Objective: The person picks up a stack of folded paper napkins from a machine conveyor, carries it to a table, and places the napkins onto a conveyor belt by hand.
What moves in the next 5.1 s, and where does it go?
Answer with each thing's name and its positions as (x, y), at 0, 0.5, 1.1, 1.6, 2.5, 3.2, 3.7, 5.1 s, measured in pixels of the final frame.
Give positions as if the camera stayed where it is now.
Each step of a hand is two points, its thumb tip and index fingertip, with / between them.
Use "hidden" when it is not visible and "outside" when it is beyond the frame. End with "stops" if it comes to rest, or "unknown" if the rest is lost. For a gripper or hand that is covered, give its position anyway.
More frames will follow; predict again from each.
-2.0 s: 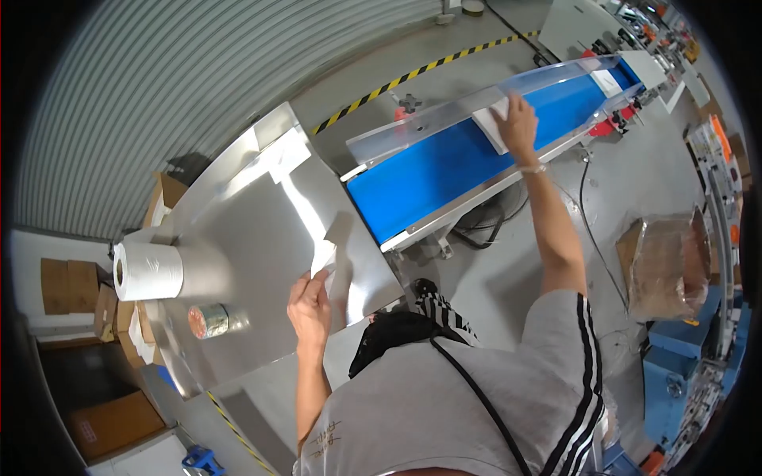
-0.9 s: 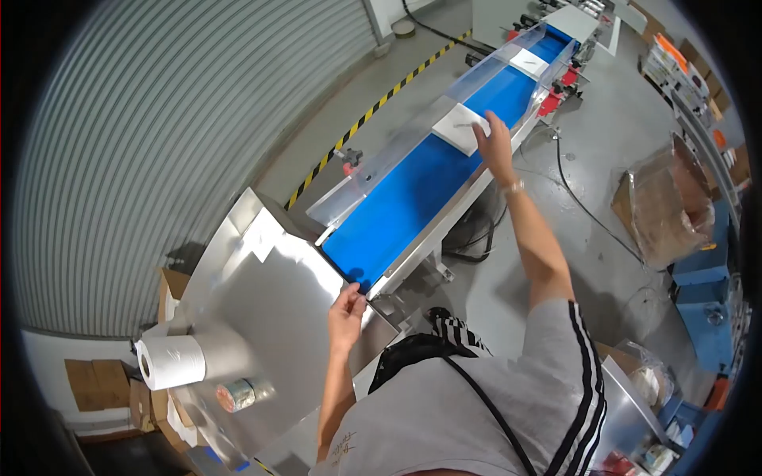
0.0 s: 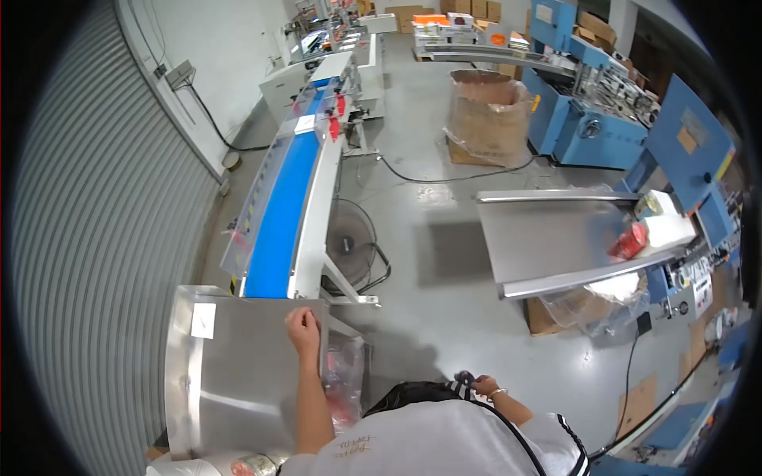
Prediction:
left hand: (308, 313)/(308, 312) (393, 349)/(379, 338) (585, 399)/(586, 386) (656, 419)/(657, 417) (664, 316)/(672, 324) (668, 327)/(663, 328) (655, 336)/(649, 333) (559, 227)/(558, 232)
right hand: (469, 384)/(472, 385) (518, 423)/(517, 423) (536, 452)/(535, 451) (599, 343)/(597, 340) (575, 257)/(573, 256) (575, 257)/(574, 266) stops

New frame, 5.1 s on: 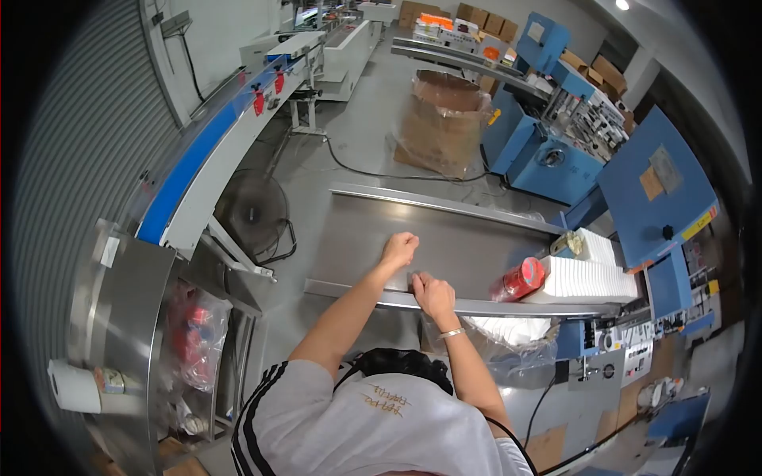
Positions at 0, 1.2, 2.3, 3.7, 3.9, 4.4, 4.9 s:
left hand: (416, 239)/(417, 245) (417, 248)/(418, 253) (416, 249)/(415, 255) (424, 250)/(426, 249) stops
right hand: (414, 277)/(420, 284) (418, 278)/(420, 284) (485, 282)/(484, 289) (483, 276)/(485, 283) (485, 277)/(488, 283) (486, 280)/(486, 286) (480, 284)/(482, 286)

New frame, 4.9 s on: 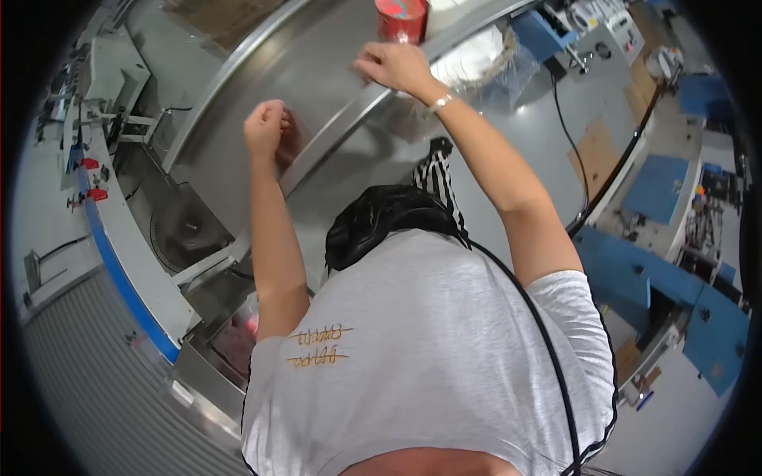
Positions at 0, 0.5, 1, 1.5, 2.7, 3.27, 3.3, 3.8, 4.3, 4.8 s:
left hand: (278, 103)/(284, 104) (279, 105)/(281, 104) (288, 102)/(288, 100) (366, 194)/(371, 175) (362, 227)/(370, 217) (361, 219)/(365, 209) (361, 216)/(364, 206) (356, 198)/(361, 198) (361, 191)/(364, 197) (361, 189)/(366, 193)
right hand: (356, 65)/(365, 63) (361, 58)/(372, 61) (354, 73)/(367, 69) (360, 67)/(370, 61) (387, 182)/(383, 171) (392, 193)/(388, 174) (392, 192)/(389, 174) (387, 183)/(386, 184) (388, 178)/(387, 184) (388, 177)/(388, 184)

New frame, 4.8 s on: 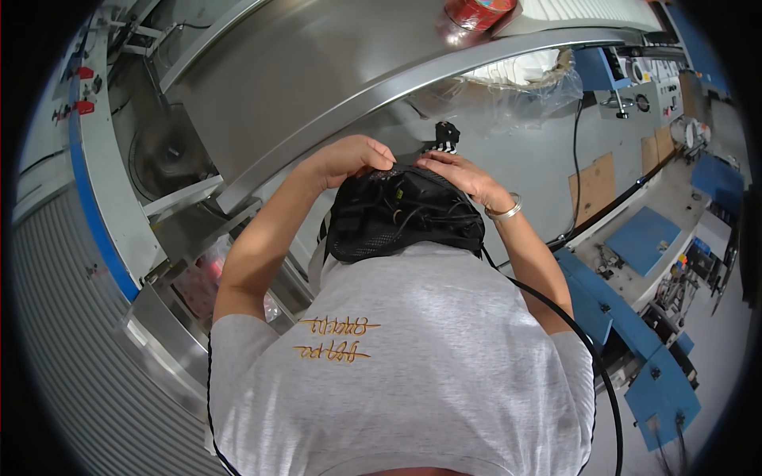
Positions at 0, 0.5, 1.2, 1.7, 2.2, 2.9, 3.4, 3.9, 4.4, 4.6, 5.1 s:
red can: (480, 11) (480, 11) (480, 11) (480, 11) (480, 11) (480, 11) (480, 11) (480, 11) (480, 11) outside outside
left hand: (389, 165)/(392, 171) (390, 169)/(389, 168) (399, 169)/(397, 169) (403, 172)/(397, 173) (401, 168)/(394, 171) (394, 178)/(395, 175) (416, 159)/(412, 155) (477, 129)/(476, 116) (482, 55)/(483, 63) outside outside
right hand: (422, 160)/(415, 166) (437, 177)/(440, 170) (405, 193)/(425, 192) (410, 181)/(423, 177) (411, 169)/(417, 168) (480, 141)/(477, 142) (489, 135)/(483, 137) (521, 115)/(498, 106) (576, 45)/(568, 32) (519, 17)/outside (523, 19)/(524, 9)

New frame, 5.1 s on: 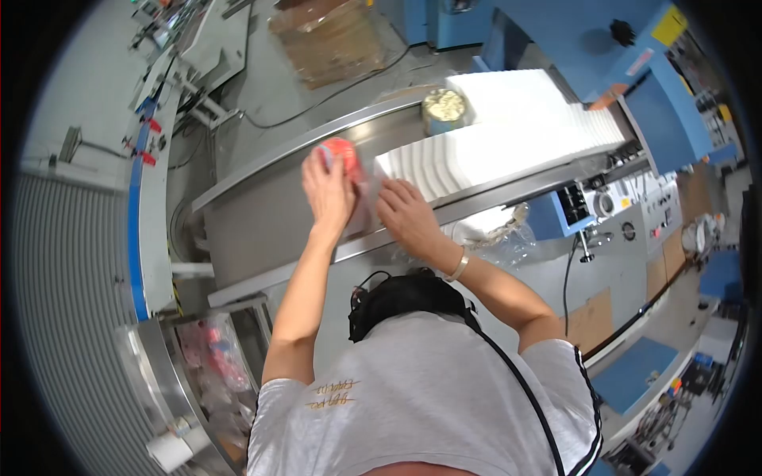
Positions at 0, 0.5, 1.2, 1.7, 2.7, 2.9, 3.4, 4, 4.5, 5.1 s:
red can: (341, 161) (323, 156) stops
long stack of folded white napkins: (482, 155) (482, 155) (482, 155) (482, 155) (482, 155) (482, 155) (474, 158) (469, 161) (416, 174) (336, 193)
left hand: (344, 175)/(339, 154) (411, 213)/(394, 188) (403, 208)/(368, 179) (402, 208)/(367, 180) (402, 208)/(368, 180) (402, 209)/(369, 181) (400, 209)/(366, 181) (398, 175)/(381, 179) (344, 202)/(337, 195) (266, 234)/(264, 230)
right hand: (383, 216)/(383, 207) (497, 198)/(500, 190) (574, 161)/(587, 148) (576, 162)/(583, 148) (572, 162)/(581, 151) (575, 160)/(579, 151) (570, 157)/(576, 145) (552, 142)/(564, 150) (495, 172)/(507, 162) (405, 168)/(417, 150)

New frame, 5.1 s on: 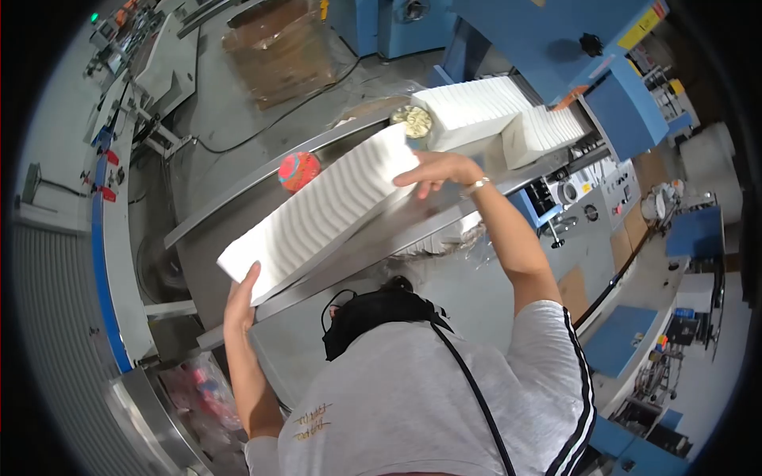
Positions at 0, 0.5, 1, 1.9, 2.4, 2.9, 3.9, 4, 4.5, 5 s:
red can: (299, 171) (292, 170) (436, 121) (493, 151) (493, 151) (493, 151) (493, 151) (493, 151) hidden hidden
long stack of folded white napkins: (321, 214) (328, 209) (334, 201) (327, 207) (321, 214) (276, 249) (252, 254) (223, 262) (143, 398) (167, 447)
left hand: (256, 265)/(248, 260) (265, 260)/(248, 252) (263, 261)/(248, 254) (253, 261)/(251, 254) (254, 264)/(244, 252) (204, 283)/(208, 273) (211, 294)/(214, 287) (184, 309)/(182, 293) (150, 440)/(144, 430) outside/(191, 472)
right hand: (397, 183)/(400, 165) (290, 185)/(298, 152) (434, 136)/(464, 90) (403, 138)/(419, 126) (383, 136)/(403, 122) (332, 191)/(359, 201) (289, 228)/(299, 208) (259, 233)/(272, 202) (130, 378)/(126, 351) (132, 427)/(135, 411)

